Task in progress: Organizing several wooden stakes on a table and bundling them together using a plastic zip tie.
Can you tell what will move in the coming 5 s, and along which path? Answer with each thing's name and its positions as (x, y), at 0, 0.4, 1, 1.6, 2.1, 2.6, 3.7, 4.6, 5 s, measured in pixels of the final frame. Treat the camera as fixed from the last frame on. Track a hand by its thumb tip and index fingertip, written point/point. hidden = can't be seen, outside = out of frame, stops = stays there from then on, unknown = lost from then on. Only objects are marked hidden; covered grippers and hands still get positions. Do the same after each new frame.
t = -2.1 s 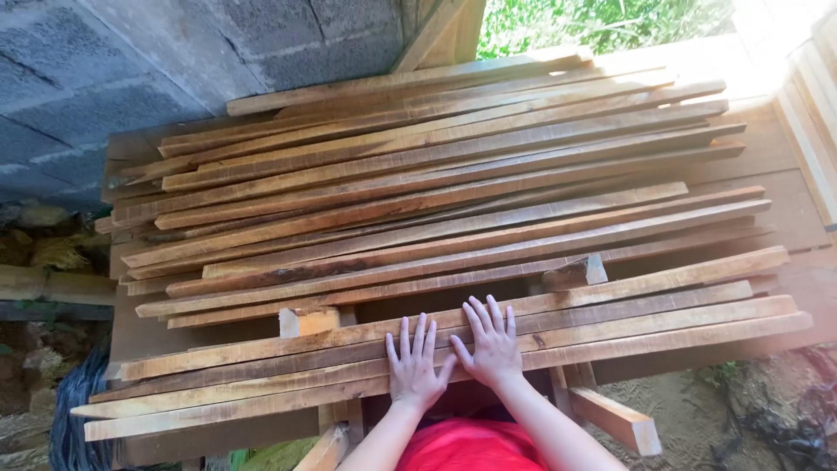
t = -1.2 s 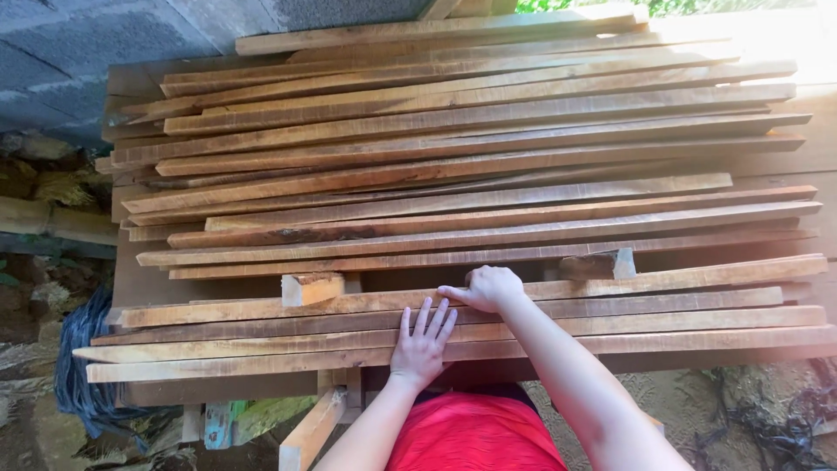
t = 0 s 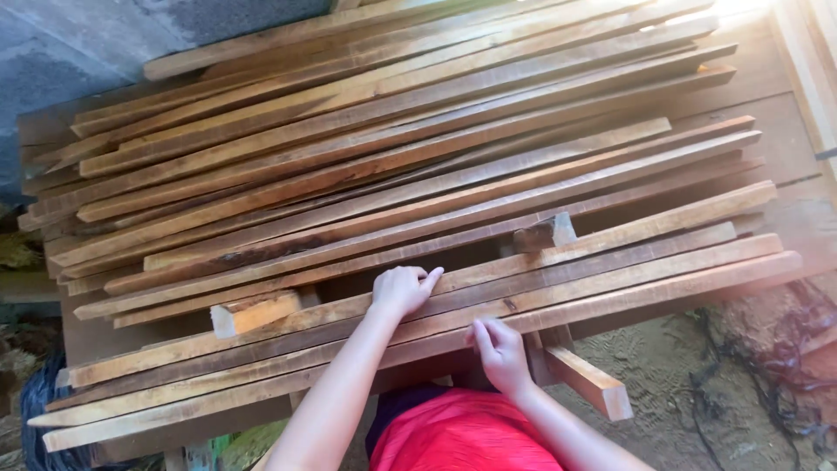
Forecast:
golden-brown wooden stake: (432, 284) (433, 283) (414, 279) (398, 262) stops
light tan wooden stake: (432, 345) (430, 342) (410, 342) (406, 323) stops
left hand: (441, 273)/(428, 283) (472, 271)/(445, 284) (457, 284)/(440, 258) (456, 315)/(433, 280) (498, 286)/(458, 258) (623, 280)/(579, 227) (594, 296)/(576, 236) (573, 290)/(566, 231) (575, 294)/(564, 233)
right hand: (477, 328)/(472, 339) (507, 307)/(491, 310) (501, 301)/(488, 301) (552, 338)/(520, 314) (676, 259)/(706, 228) (687, 253)/(701, 228) (710, 254)/(713, 228) (690, 240)/(700, 227) (688, 238)/(695, 228)

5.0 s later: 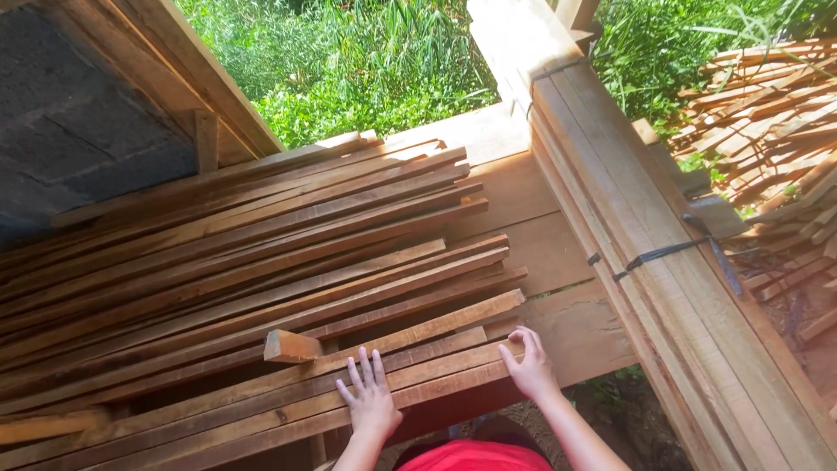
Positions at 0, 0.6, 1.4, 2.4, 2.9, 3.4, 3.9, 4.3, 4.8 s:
golden-brown wooden stake: (268, 382) (268, 382) (268, 382) (268, 382) (272, 382) (258, 391) (249, 387) (234, 396) (224, 394)
pale pointed wooden stake: (281, 416) (281, 416) (281, 416) (269, 419) (265, 408) stops
light tan wooden stake: (294, 430) (282, 436) (271, 433) (273, 437) (251, 441) stops
left hand: (388, 412)/(372, 351) (393, 408)/(369, 348) (393, 409)/(371, 348) (396, 411)/(373, 349) (396, 410)/(374, 350) (402, 410)/(373, 350) stops
right hand: (503, 348)/(514, 337) (530, 354)/(538, 347) (510, 355)/(527, 340) (493, 349)/(491, 343) (517, 303)/(521, 296) (461, 335)/(461, 320) (511, 300)/(523, 291) (498, 320)/(503, 305) (505, 322)/(503, 305)

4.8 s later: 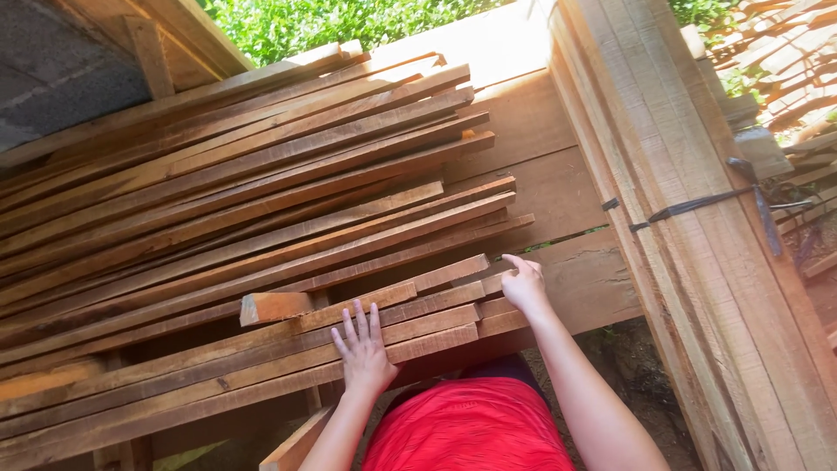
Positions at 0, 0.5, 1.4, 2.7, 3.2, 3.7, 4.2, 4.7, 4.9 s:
light tan wooden stake: (242, 396) (242, 396) (242, 396) (219, 422) (244, 431) stops
reddish-tan wooden stake: (294, 391) (294, 391) (276, 405) (266, 406) (260, 410) (278, 408) stops
left hand: (398, 362)/(370, 304) (401, 367)/(367, 305) (397, 370)/(366, 307) (416, 353)/(371, 303) (415, 351)/(369, 301) (395, 350)/(371, 301) (397, 350)/(369, 300) (407, 350)/(370, 301) (426, 345)/(389, 289)
right hand: (506, 275)/(504, 256) (470, 285)/(479, 258) (484, 306)/(502, 291) (482, 318)/(473, 318) (477, 321)/(469, 322) (485, 318)/(479, 320) (525, 304)/(523, 290) (522, 295)/(518, 285) (518, 275)/(522, 266)

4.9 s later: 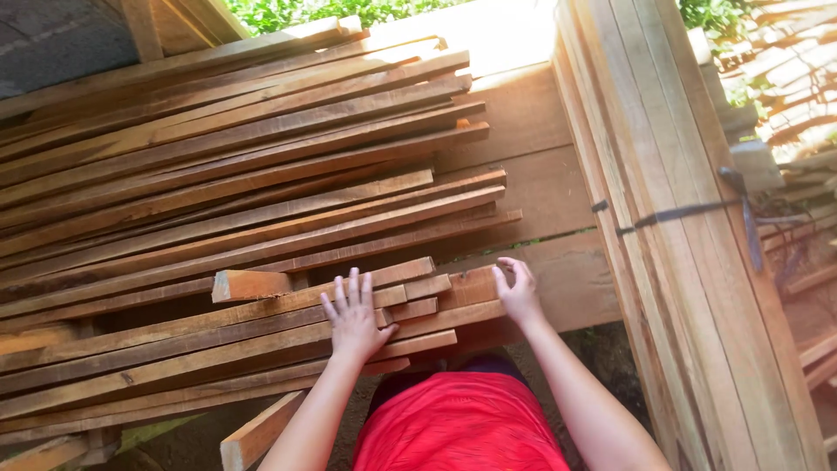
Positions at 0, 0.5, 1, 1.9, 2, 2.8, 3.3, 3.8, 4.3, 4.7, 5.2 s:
left hand: (395, 329)/(363, 271) (406, 317)/(401, 258) stops
right hand: (495, 268)/(502, 259) (450, 256)/(446, 254) (505, 244)/(480, 264) (508, 244)/(479, 262) (536, 236)/(497, 252) (502, 222)/(466, 249) (482, 226)/(466, 263) (484, 283)/(484, 285) (475, 298)/(480, 298) (477, 282)/(475, 285) (471, 278)/(469, 283)

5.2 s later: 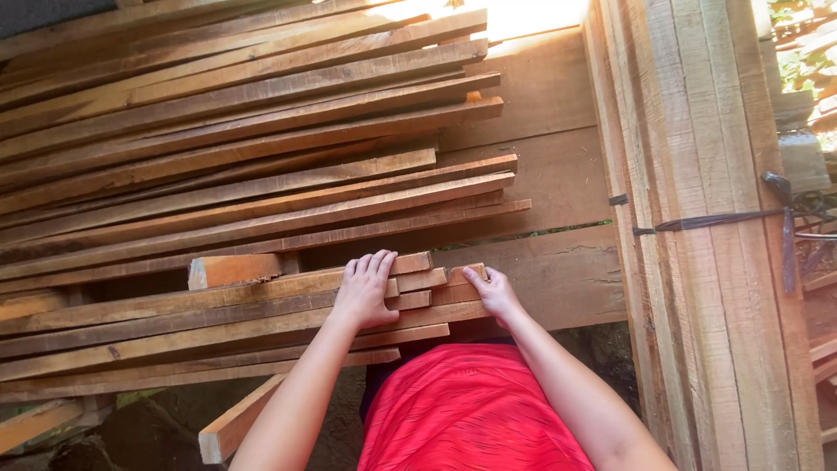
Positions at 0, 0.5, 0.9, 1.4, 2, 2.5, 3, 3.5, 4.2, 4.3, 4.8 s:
golden-brown wooden stake: (196, 300) (196, 300) (196, 300) (196, 300) (211, 288) (264, 284) (255, 283) stops
dark brown wooden stake: (203, 318) (203, 318) (203, 318) (203, 318) (203, 318) (203, 318) (203, 318) (203, 318) (203, 318) (203, 318) (235, 306)
left hand: (394, 313)/(392, 251) (394, 315)/(391, 251) (396, 314)/(392, 251) (399, 314)/(393, 254) (403, 317)/(410, 249) (448, 268)/(439, 246) (441, 267)/(425, 251) (441, 264)/(434, 247) (455, 265)/(443, 250) (452, 260)/(441, 253) (452, 246)/(441, 251)
right hand: (466, 270)/(464, 274) (497, 255)/(480, 264) (484, 253)/(470, 263) (433, 256)/(426, 255) (455, 261)/(451, 259) (516, 210)/(478, 229) (500, 208)/(454, 233) (491, 209)/(450, 235) (483, 214)/(456, 234) (499, 226)/(480, 236) (449, 267)/(449, 270)

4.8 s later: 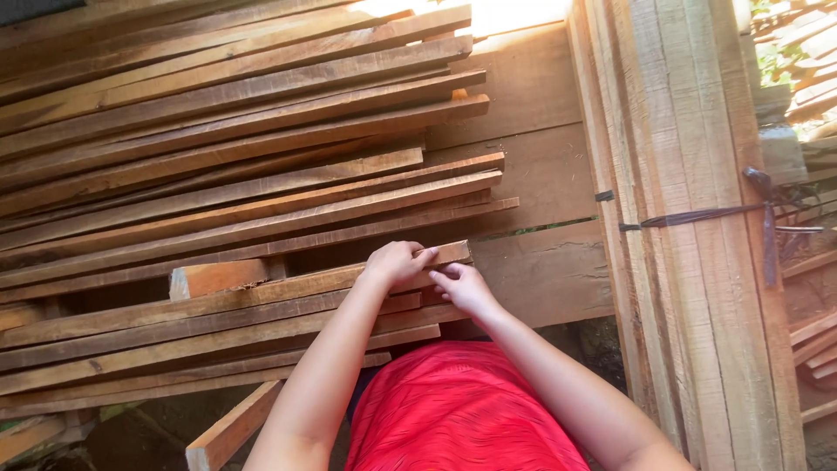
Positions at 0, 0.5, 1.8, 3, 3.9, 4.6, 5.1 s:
golden-brown wooden stake: (235, 300) (243, 299) (233, 299) (233, 304) (228, 304) (222, 311) (223, 301)
dark brown wooden stake: (216, 322) (230, 323) (233, 317) (232, 330) (225, 327) (220, 333) (221, 322)
left hand: (435, 251)/(425, 256) (436, 252)/(425, 255) (440, 250)/(438, 248) (441, 282)/(422, 247) (439, 276)/(419, 254) (435, 280)/(414, 258) (439, 269)/(417, 253)
right hand: (433, 271)/(433, 274) (426, 278)/(432, 274) (466, 216)/(439, 241) (421, 292)/(419, 295) (456, 286)/(465, 281) (492, 246)/(493, 250) (464, 230)/(449, 248)

